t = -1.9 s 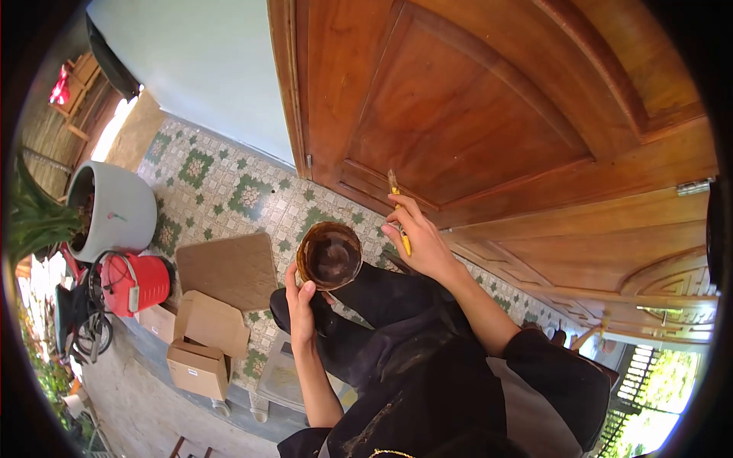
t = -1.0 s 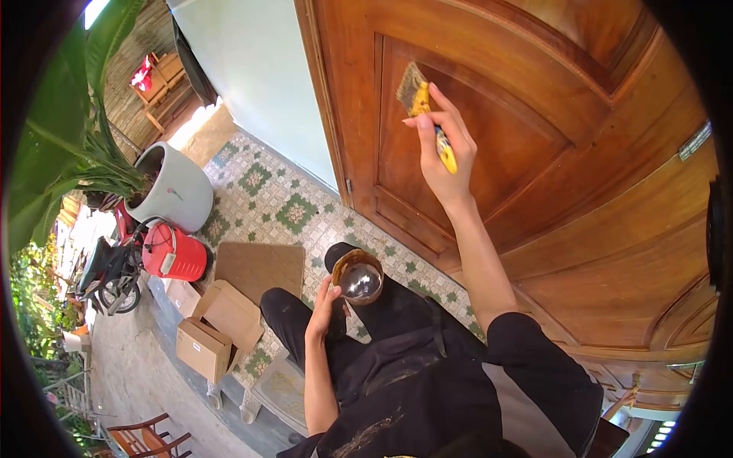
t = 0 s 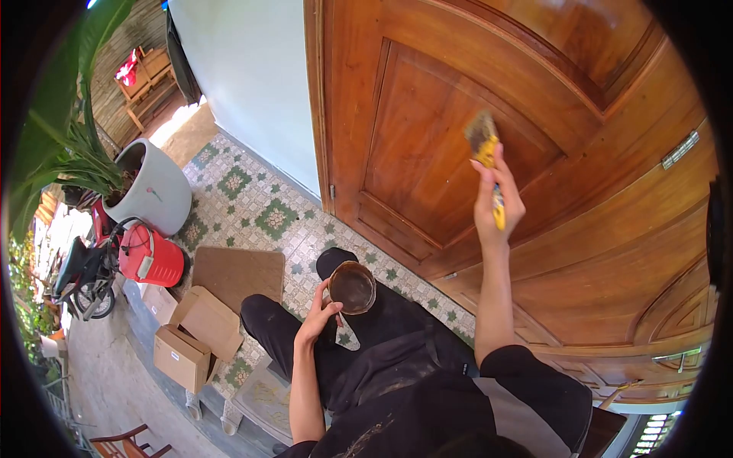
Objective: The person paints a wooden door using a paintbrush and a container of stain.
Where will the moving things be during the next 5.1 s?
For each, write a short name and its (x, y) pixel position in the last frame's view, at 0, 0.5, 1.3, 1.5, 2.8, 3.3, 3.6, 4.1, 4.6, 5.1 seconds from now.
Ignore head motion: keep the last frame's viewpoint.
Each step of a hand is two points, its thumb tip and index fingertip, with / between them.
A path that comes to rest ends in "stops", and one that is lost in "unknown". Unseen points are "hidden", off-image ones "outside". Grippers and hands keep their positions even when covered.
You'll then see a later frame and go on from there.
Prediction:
yellow-handled paintbrush: (489, 161) (431, 132) (402, 141) (437, 162) (451, 124) (388, 210) (403, 171) (406, 217) (470, 173) (415, 237)
right hand: (484, 168)/(483, 163) (430, 144)/(432, 140) (402, 152)/(405, 148) (435, 171)/(435, 164) (449, 132)/(447, 128) (387, 212)/(387, 206) (404, 179)/(405, 171) (406, 223)/(407, 218) (469, 180)/(468, 173) (414, 231)/(416, 232)

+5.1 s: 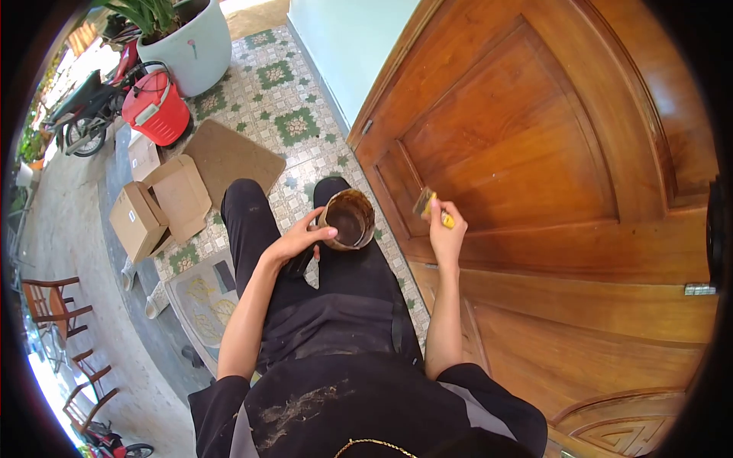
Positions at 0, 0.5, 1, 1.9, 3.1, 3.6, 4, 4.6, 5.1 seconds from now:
yellow-handled paintbrush: (432, 208) (382, 234) (388, 235) (379, 242) (383, 254) (423, 271) (575, 289) (425, 251) (429, 256)
round container of brown stain: (347, 220) (349, 223) (345, 223) (343, 225) (343, 238) (360, 234) (381, 246) (370, 239) (369, 233)
left hand: (335, 231)/(324, 210) (345, 235)/(326, 214) (339, 238)/(323, 216) (345, 244)/(317, 219) (335, 247)/(332, 235) (343, 243)/(343, 234) (359, 253)/(365, 241) (350, 248)/(352, 224) (350, 237)/(349, 218)
right hand: (434, 202)/(435, 204) (386, 227)/(383, 225) (390, 234)/(388, 225) (384, 228)/(377, 233) (389, 243)/(382, 248) (427, 271)/(423, 271) (587, 315)/(574, 310) (430, 253)/(427, 259) (437, 259)/(434, 264)

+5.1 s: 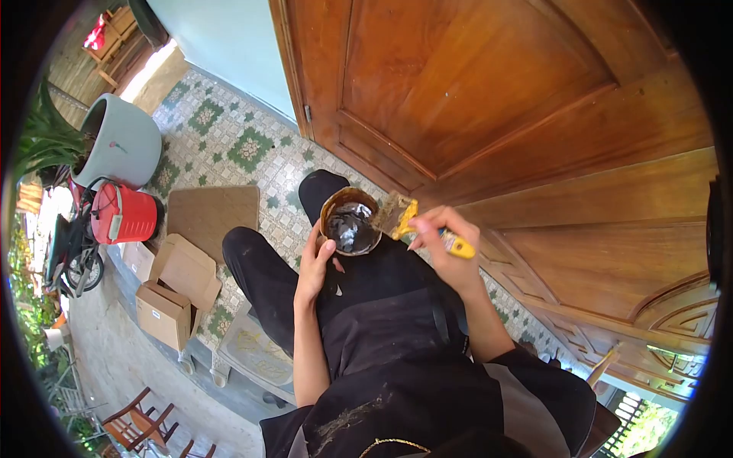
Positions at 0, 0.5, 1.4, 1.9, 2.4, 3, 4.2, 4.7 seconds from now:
yellow-handled paintbrush: (415, 223) (447, 221) (442, 203) (529, 191) (472, 199) (414, 206) (448, 205) (584, 201)
left hand: (333, 239)/(326, 217) (344, 246)/(324, 219) (340, 249)/(322, 223) (340, 249)/(325, 225) (340, 252)/(325, 228) (341, 256)/(323, 231) (344, 255)/(320, 226) (344, 253)/(322, 225)
right hand: (424, 223)/(424, 230) (440, 217)/(442, 220) (440, 213)/(441, 205) (529, 204)/(533, 194) (473, 210)/(472, 202) (416, 218)/(412, 211) (452, 222)/(448, 211) (588, 213)/(588, 199)

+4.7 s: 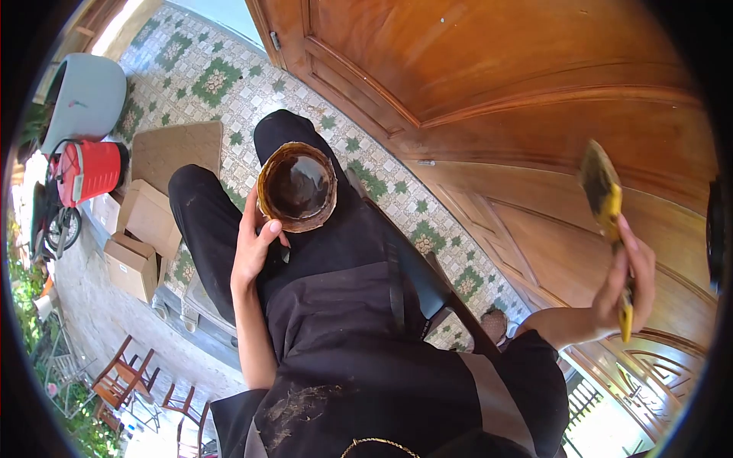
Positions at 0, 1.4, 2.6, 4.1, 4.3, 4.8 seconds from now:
yellow-handled paintbrush: (612, 223) (616, 224) (391, 167) (392, 157) stops
left hand: (281, 220)/(266, 178) (283, 221)/(265, 177) (276, 223)/(264, 185) (275, 224)/(255, 193) stops
right hand: (611, 239)/(618, 225) (612, 249)/(625, 232) (390, 171)/(384, 167) (389, 171)/(384, 159) (382, 174)/(375, 164) (388, 170)/(380, 165)

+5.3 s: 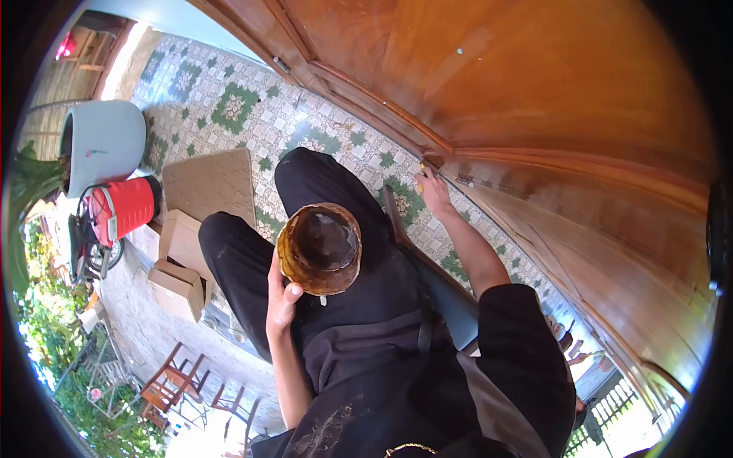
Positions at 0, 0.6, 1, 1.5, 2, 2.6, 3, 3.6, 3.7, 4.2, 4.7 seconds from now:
yellow-handled paintbrush: (423, 173) (461, 189) hidden hidden hidden hidden hidden (633, 364) (616, 341) (526, 272) (426, 228)
left hand: (299, 287)/(289, 237) (306, 276)/(294, 222) (303, 270)/(290, 223) (305, 274)/(290, 226) (306, 275)/(291, 226) (309, 275)/(291, 226) (309, 275)/(290, 226) (305, 276)/(290, 227) (306, 276)/(289, 227) (309, 276)/(289, 227) (313, 276)/(290, 226)
right hand: (423, 187)/(414, 177) (454, 204)/(456, 199) outside/(633, 439) unknown

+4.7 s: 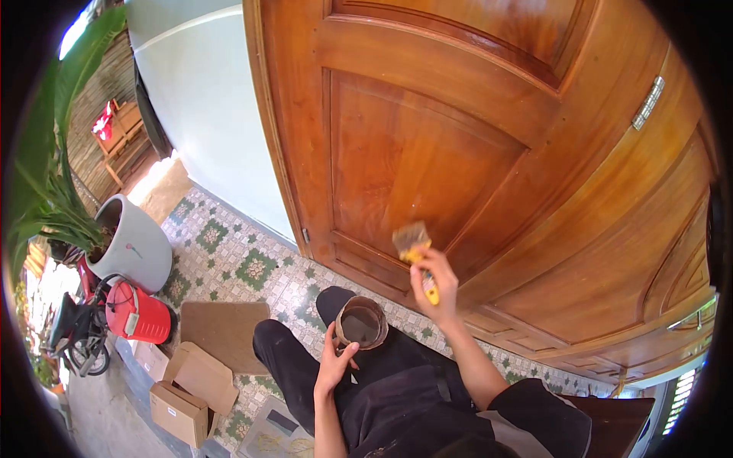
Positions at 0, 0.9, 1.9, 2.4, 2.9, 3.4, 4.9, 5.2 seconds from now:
yellow-handled paintbrush: (419, 258) (496, 187) (515, 183) (487, 172) (500, 187) (466, 184) (447, 163) (434, 161)
right hand: (418, 269)/(421, 265) (495, 187)/(496, 185) (514, 174)/(507, 178) (489, 167)/(484, 173) (491, 187)/(485, 190) (472, 184)/(469, 186) (450, 156)/(445, 162) (439, 152)/(436, 155)

